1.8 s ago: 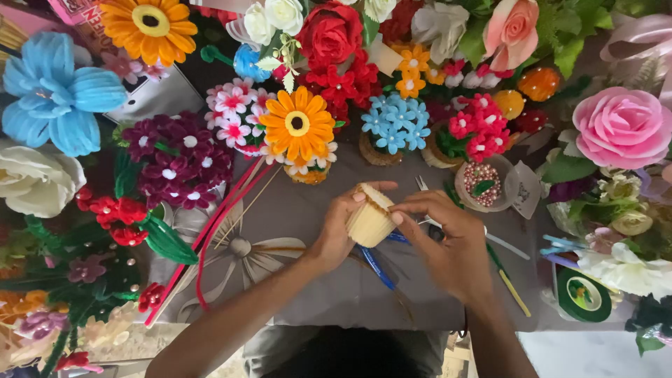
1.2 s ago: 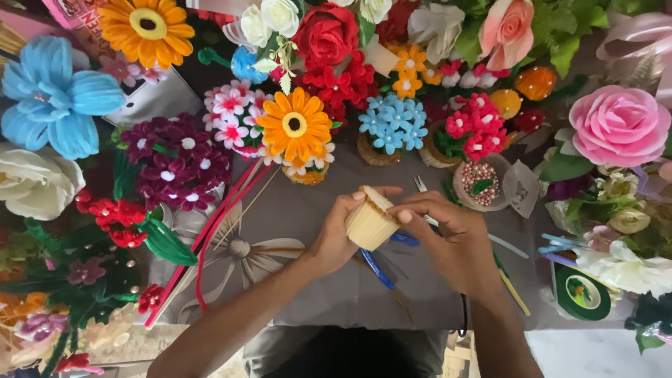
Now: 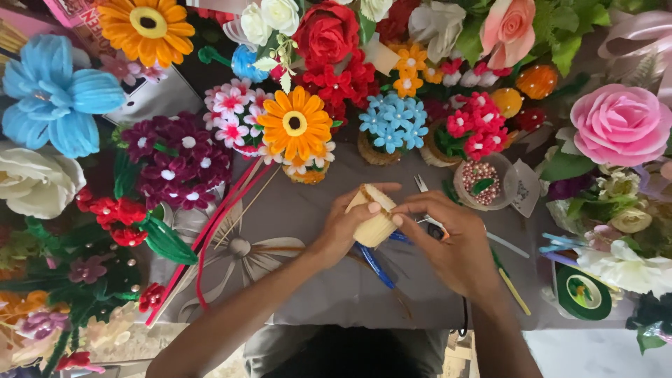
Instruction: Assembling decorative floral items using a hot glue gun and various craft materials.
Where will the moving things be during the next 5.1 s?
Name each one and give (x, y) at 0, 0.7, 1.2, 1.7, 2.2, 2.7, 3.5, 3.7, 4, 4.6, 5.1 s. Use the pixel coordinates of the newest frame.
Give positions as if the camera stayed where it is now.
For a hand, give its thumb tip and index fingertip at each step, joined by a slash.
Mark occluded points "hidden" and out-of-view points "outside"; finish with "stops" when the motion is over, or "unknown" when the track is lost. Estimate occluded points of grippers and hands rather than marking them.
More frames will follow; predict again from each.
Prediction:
small cream ribbed pot with brown rim: (373, 217) (378, 214) (375, 212) (371, 204) (371, 205) (374, 205) (378, 204) (368, 191) (371, 193) (381, 204) (374, 203)
brown pipe cleaner: (397, 295) (397, 295) (397, 295) (397, 295) (397, 295) (397, 295) (397, 295) (397, 295) (339, 255) (367, 279) (454, 250)
left hand: (384, 208)/(397, 188) (368, 193)/(393, 180) (388, 203)/(387, 176) (392, 214)/(375, 168) (392, 217)/(372, 171) (393, 226)/(369, 166) (392, 224)/(372, 167) (392, 209)/(360, 149) (383, 208)/(363, 149) (374, 198)/(385, 172) (362, 184)/(388, 174)
right hand: (394, 218)/(392, 212) (408, 214)/(400, 205) (398, 208)/(395, 203) (397, 208)/(394, 199) (390, 203)/(388, 201) (394, 199)/(390, 198) (396, 192)/(396, 188) (408, 223)/(401, 221) (353, 271)/(355, 263) (375, 289)/(378, 287) (478, 270)/(479, 263)

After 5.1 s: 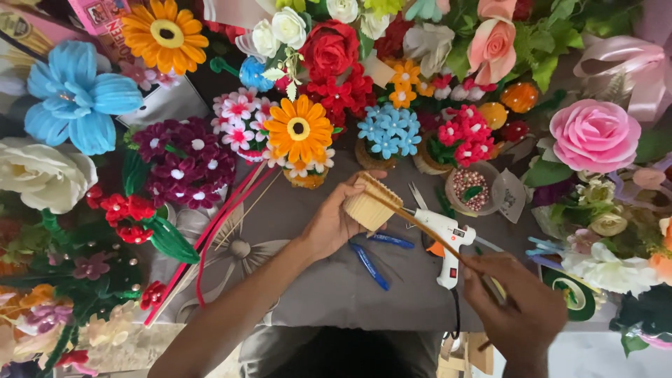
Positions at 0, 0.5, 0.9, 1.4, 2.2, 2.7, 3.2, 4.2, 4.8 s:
small cream ribbed pot with brown rim: (372, 204) (374, 205) (369, 201) (373, 203) (375, 203) (377, 203) (376, 204) (384, 273) (391, 248)
brown pipe cleaner: (446, 246) (415, 244) (403, 214) (403, 214) (406, 211) (408, 209) (408, 210) (402, 275) (417, 214)
left hand: (361, 185)/(385, 177) (382, 198)/(387, 181) (368, 187)/(381, 177) (383, 190)/(388, 163) (365, 175)/(385, 195) (364, 176)/(386, 196) (366, 175)/(392, 199) (404, 279)/(399, 271) (407, 253)/(414, 242)
right hand: (468, 264)/(470, 257) (413, 256)/(414, 246) (397, 222)/(397, 221) (399, 217)/(399, 219) (408, 218)/(404, 224) (416, 216)/(409, 222) (412, 217)/(408, 221) (407, 250)/(408, 247) (432, 222)/(433, 200)

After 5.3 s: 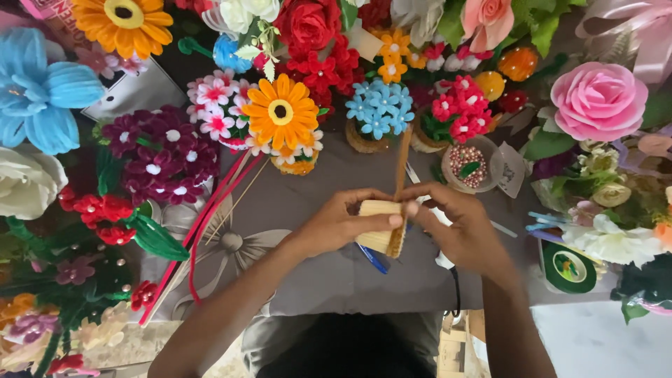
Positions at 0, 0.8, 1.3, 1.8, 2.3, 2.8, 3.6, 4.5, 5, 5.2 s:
brown pipe cleaner: (400, 189) (383, 190) (382, 190) (377, 184) (376, 186) (377, 185) (378, 188) (379, 193) stops
left hand: (399, 225)/(401, 211) (390, 200)/(386, 181) (391, 198)/(389, 192) (381, 185)/(378, 196) (385, 182)/(382, 198) (381, 186)/(381, 197) (378, 185)/(379, 196) (380, 188)/(382, 202) stops
right hand: (409, 207)/(397, 195) (386, 245)/(387, 194) (386, 235)/(382, 193) (385, 210)/(374, 191) (386, 203)/(372, 193) (383, 201)/(380, 189) (384, 221)/(377, 192) (387, 227)/(382, 199) stops

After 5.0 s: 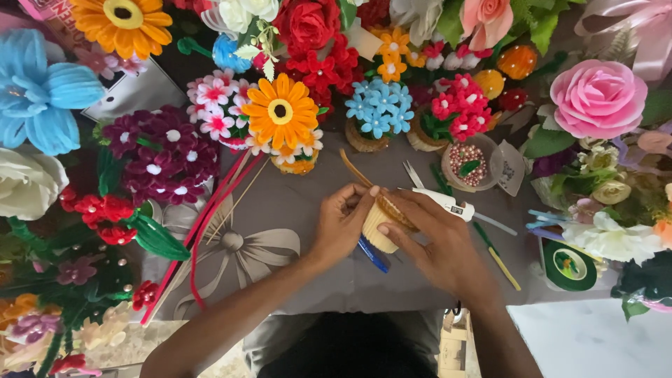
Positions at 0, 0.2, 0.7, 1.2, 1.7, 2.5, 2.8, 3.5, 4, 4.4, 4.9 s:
small cream ribbed pot with brown rim: (385, 223) (385, 224) (387, 222) (386, 222) (387, 225) (386, 227) (395, 223) (381, 206) (383, 208) (388, 223) (398, 227)
brown pipe cleaner: (378, 193) (378, 195) (377, 194) (376, 193) (377, 197) (376, 200) (385, 195) (381, 184) (390, 195) (403, 217) (420, 215)
left hand: (377, 186)/(380, 201) (378, 190)/(380, 202) (373, 186)/(378, 199) (373, 186)/(379, 193) (380, 189)/(385, 195) (372, 193)/(374, 219) (397, 211)/(396, 198) (372, 183)/(382, 182) (372, 187)/(385, 190) (399, 239)/(404, 188) (395, 243)/(403, 179)
right hand: (386, 228)/(382, 198) (385, 230)/(383, 200) (386, 229)/(389, 196) (384, 227)/(387, 199) (385, 231)/(393, 206) (387, 229)/(390, 204) (391, 225)/(398, 197) (372, 248)/(398, 179) (406, 219)/(416, 211) (401, 243)/(412, 221) (441, 257)/(438, 260)

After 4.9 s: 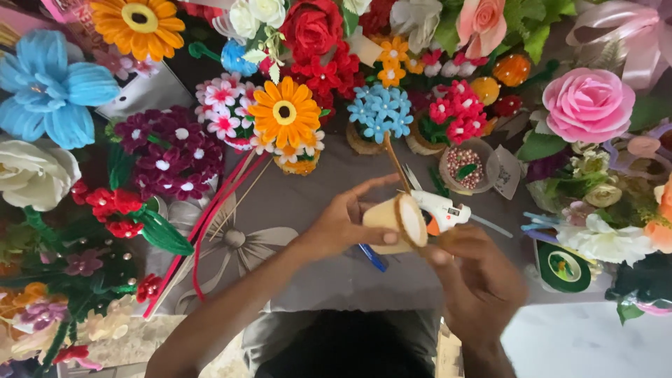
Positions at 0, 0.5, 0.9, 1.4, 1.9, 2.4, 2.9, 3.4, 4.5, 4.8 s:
small cream ribbed pot with brown rim: (395, 224) (383, 224) (380, 216) (381, 214) (328, 211) (288, 212) (272, 215) (260, 217) stops
brown pipe cleaner: (415, 210) (432, 277) (412, 262) (405, 260) (456, 307) (447, 328) (333, 215) (320, 211) (348, 228) (401, 286)
short thin wire: (384, 250) (384, 250) (384, 250) (384, 250) (384, 250) (384, 250) hidden hidden hidden (366, 223)
left hand: (392, 239)/(400, 179) (366, 226)/(391, 197) (364, 226)/(395, 182) (374, 238)/(403, 186) (325, 201)/(335, 182) (297, 234)/(281, 208) (283, 240)/(249, 193) (267, 236)/(231, 220) (305, 239)/(317, 219) (356, 233)/(366, 232)
right hand: (435, 250)/(432, 253) (449, 327)/(445, 306) (397, 257)/(404, 245) (384, 253)/(389, 233) (436, 260)/(433, 265) (408, 255)/(402, 264) (332, 226)/(343, 227) (327, 224)/(329, 219) (325, 220)/(324, 216) (370, 218)/(370, 226)

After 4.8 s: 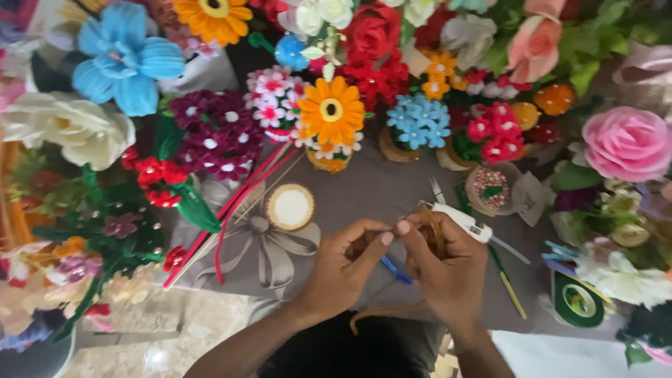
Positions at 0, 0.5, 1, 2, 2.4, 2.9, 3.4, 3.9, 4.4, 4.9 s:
brown pipe cleaner: (428, 294) (479, 314) (482, 312) (485, 317) (492, 313) (502, 312) (502, 305) (450, 229) (455, 303) (452, 301)
short thin wire: (395, 229) (429, 236) (429, 247) (433, 248) (427, 249) (428, 242) (428, 236) (428, 229) (435, 237) (433, 228)
left hand: (389, 237)/(397, 237) (406, 252)/(414, 244) (409, 256)/(416, 259) (407, 255)/(417, 260) (399, 258)/(407, 264) (402, 279)/(413, 281) (399, 259)/(405, 266) (409, 220)/(416, 234) (429, 232)/(434, 239) (426, 229)/(432, 237)
right hand: (405, 224)/(403, 232) (465, 226)/(454, 226) (471, 221)/(454, 236) (482, 229)/(463, 237) (489, 219)/(471, 226) (498, 220)/(474, 230) (512, 204)/(485, 205) (459, 236)/(441, 243) (455, 227)/(449, 219) (451, 220)/(443, 220)

